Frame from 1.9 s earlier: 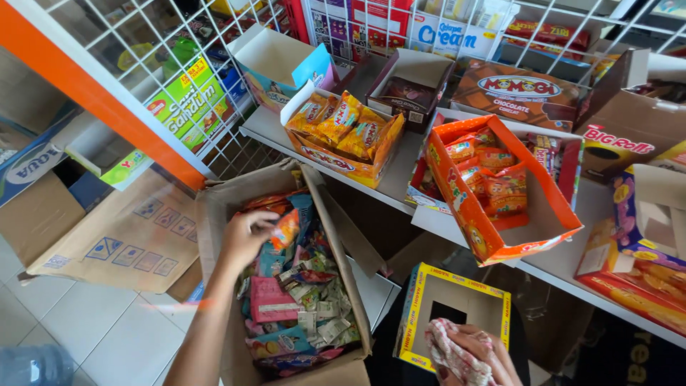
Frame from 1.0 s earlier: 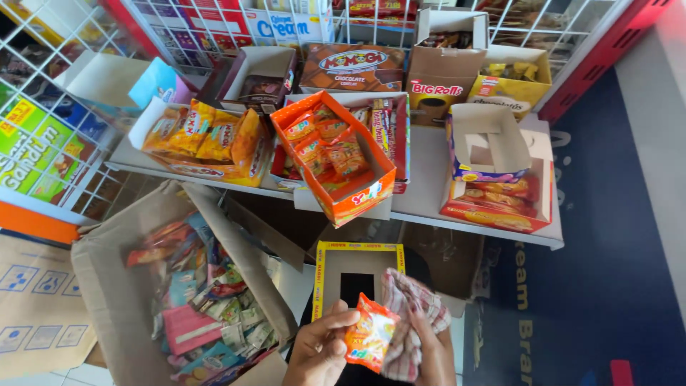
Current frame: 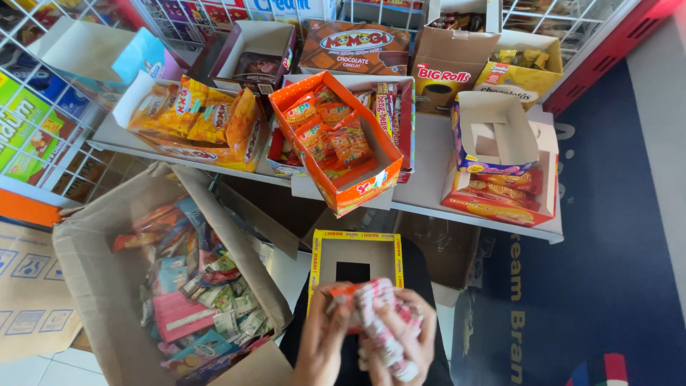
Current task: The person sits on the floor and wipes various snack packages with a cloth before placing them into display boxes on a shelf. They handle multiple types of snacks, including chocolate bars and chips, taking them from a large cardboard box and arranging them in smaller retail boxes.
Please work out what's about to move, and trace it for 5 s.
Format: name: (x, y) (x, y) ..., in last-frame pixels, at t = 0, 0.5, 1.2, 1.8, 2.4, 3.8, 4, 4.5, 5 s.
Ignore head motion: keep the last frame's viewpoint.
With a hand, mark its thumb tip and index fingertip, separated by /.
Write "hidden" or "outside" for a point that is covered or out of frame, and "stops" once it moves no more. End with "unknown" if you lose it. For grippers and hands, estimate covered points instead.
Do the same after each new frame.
red and white checked cloth: (388, 327) (411, 320) (376, 337) (391, 319) (406, 301) (348, 235) (365, 231) (334, 301) (303, 309)
small orange snack packet: (341, 297) (344, 298) (337, 288) (259, 230) (343, 148) (363, 145) (374, 126) stops
orange Yupi display box: (334, 142) (334, 142) (334, 142) (334, 142) (334, 142) (356, 142) (364, 125) (372, 120) (372, 120)
left hand: (344, 308)/(352, 289) (312, 288)/(334, 272) (321, 293)/(320, 269) (222, 222)/(231, 207) (334, 148)/(325, 131) (338, 145)/(318, 124) (312, 159)/(286, 132) (135, 325)/(121, 317) (152, 301)/(148, 283)
right hand: (368, 336)/(378, 300) (384, 327)/(392, 294) (360, 346)/(372, 312) (374, 329)/(383, 303) (391, 308)/(396, 290) (334, 247)/(371, 194) (341, 253)/(383, 189) (321, 308)/(338, 258) (298, 321)/(296, 283)

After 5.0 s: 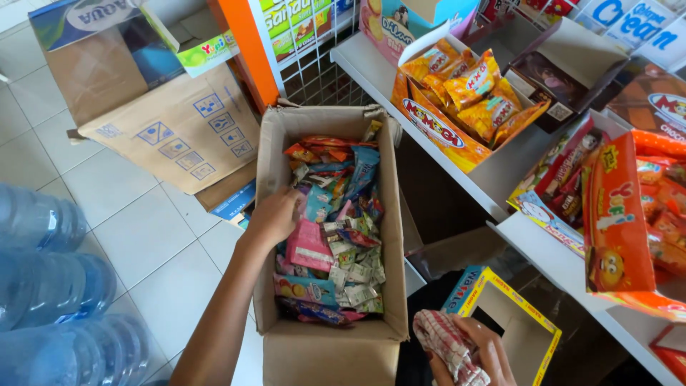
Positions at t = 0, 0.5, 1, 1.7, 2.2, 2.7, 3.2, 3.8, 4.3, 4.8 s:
red and white checked cloth: (448, 345) (381, 338) (424, 329) (435, 365) (493, 371) outside outside outside outside outside
red and blue snack packet: hidden (346, 205) (343, 218) (410, 318) (423, 306) (461, 357) (455, 355) (473, 351) (488, 349) (519, 358)
left hand: (297, 217)/(301, 200) (339, 245)/(349, 219) (339, 229)/(331, 222) (371, 303)/(386, 285) (410, 322)/(414, 293) (467, 377)/(461, 339) (452, 373)/(451, 335) (460, 350)/(465, 332) (475, 365)/(482, 328) (527, 366)/(523, 333)
right hand: (432, 349)/(458, 318) (376, 351)/(383, 306) (406, 339)/(426, 303) (410, 366)/(436, 321) (472, 372)/(493, 337) outside/(519, 377) outside outside outside outside

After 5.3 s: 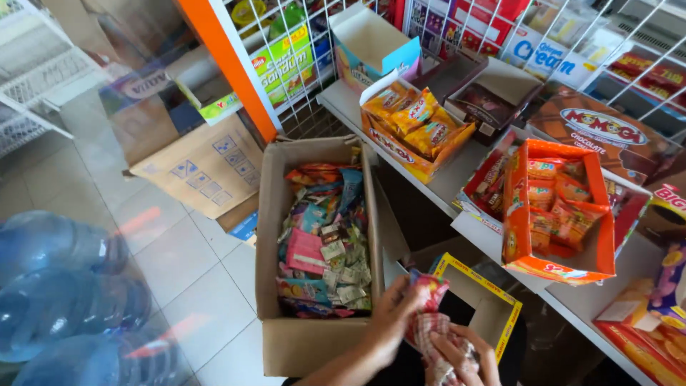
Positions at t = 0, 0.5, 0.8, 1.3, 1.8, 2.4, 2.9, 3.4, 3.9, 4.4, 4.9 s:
red and white checked cloth: (442, 345) (434, 367) outside (521, 300) (552, 300) outside outside outside outside outside (538, 312)
orange Yupi display box: (557, 211) (557, 211) (557, 211) (557, 211) (568, 212) outside outside outside outside outside outside
red and blue snack packet: (427, 292) (434, 308) (430, 319) (438, 324) (484, 290) hidden hidden (597, 274) (544, 286) (495, 297) (474, 186)
empty purple display box: (671, 284) (671, 284) (671, 284) (671, 284) (671, 284) (671, 284) outside outside outside (597, 289) (568, 188)
left hand: (414, 286)/(422, 281) (434, 308)/(438, 298) (436, 304)/(438, 291) (446, 308)/(447, 283) (490, 265)/(499, 244) (661, 314)/(620, 305) outside/(644, 279) (633, 273)/(598, 267) (522, 381)/(506, 367) (518, 290)/(494, 290) (520, 195)/(489, 192)
right hand: (437, 354)/(444, 334) (430, 379)/(443, 337) outside/(473, 367) (490, 303)/(570, 250) (526, 297)/(580, 287) outside outside outside outside outside (516, 312)/(583, 256)

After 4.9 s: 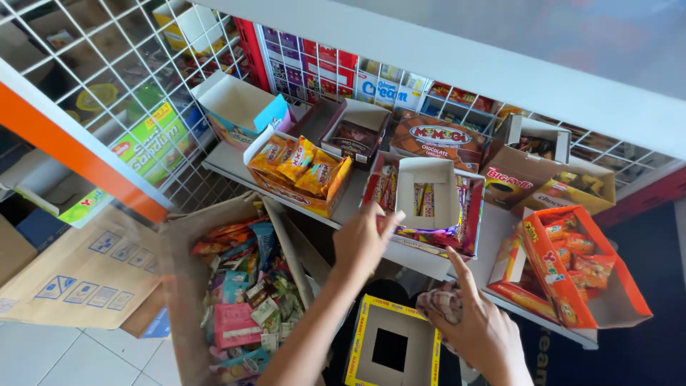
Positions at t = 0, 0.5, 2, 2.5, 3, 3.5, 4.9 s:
red and white checked cloth: (441, 306) (473, 367) outside outside outside outside outside
red and blue snack packet: (367, 206) (349, 159) outside (395, 384) (405, 378) (475, 380) (419, 382)
dark brown Yupi display box: (356, 130) (356, 130) (420, 346) (413, 349) (418, 348) (405, 360) outside
left hand: (399, 212)/(377, 215) (371, 147)/(363, 155) (381, 374)/(378, 368) (396, 356)/(385, 351) (403, 341)/(385, 353) outside/(373, 363) outside
right hand: (426, 312)/(456, 247) (454, 373)/(491, 311) outside/(448, 350) outside outside outside outside

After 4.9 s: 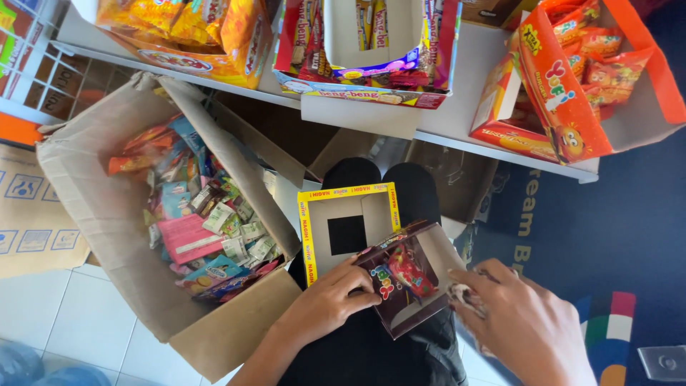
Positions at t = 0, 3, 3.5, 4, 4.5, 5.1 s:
red and white checked cloth: (465, 302) (441, 257) (436, 307) (430, 269) (472, 231) (414, 244)
dark brown Yupi display box: (409, 279) (361, 259) stops
yellow and blue waffle box: (349, 231) outside outside stops
left hand: (370, 307)/(378, 303) outside (259, 8)/outside (166, 205)/(148, 181) (223, 164)/(214, 168) (188, 254)/(186, 251)
right hand: (450, 306)/(452, 278) (439, 266)/(435, 257) (425, 298)/(414, 269) (417, 263)/(418, 237) (466, 229)/(457, 205) (422, 246)/(415, 218)

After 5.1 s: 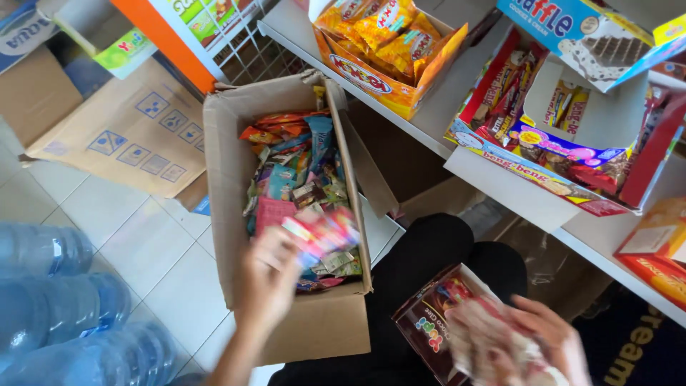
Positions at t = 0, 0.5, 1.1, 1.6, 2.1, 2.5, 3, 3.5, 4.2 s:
red and white checked cloth: (495, 345) (451, 320) (532, 327) (603, 368) outside (554, 373) (515, 365) (388, 335) (404, 326)
red and blue snack packet: (322, 235) (417, 311) (440, 360) (444, 307) (464, 309) (459, 313) (451, 305) stops
dark brown Yupi display box: (445, 320) (445, 320) (445, 320) (445, 320) (464, 318) (454, 322) (455, 316) (461, 292) (461, 292)
light blue snack packet: (290, 263) (290, 263) (290, 263) (290, 263) (290, 263) (290, 263) (290, 263) (290, 263) (293, 245)
left hand: (306, 254)/(307, 251) (426, 316)/(416, 325) (437, 358)/(442, 343) (441, 298)/(439, 285) (451, 327)/(463, 311) (449, 327)/(454, 317) (429, 352)/(433, 343) (288, 262)/(298, 243) (318, 282)/(325, 278)
right hand: (504, 351)/(507, 319) (438, 324)/(453, 308) (550, 314)/(548, 293) (590, 352)/(590, 323) (600, 385)/(632, 377) (543, 365)/(573, 350) (508, 367)/(521, 338) (388, 349)/(378, 313) (411, 330)/(401, 312)

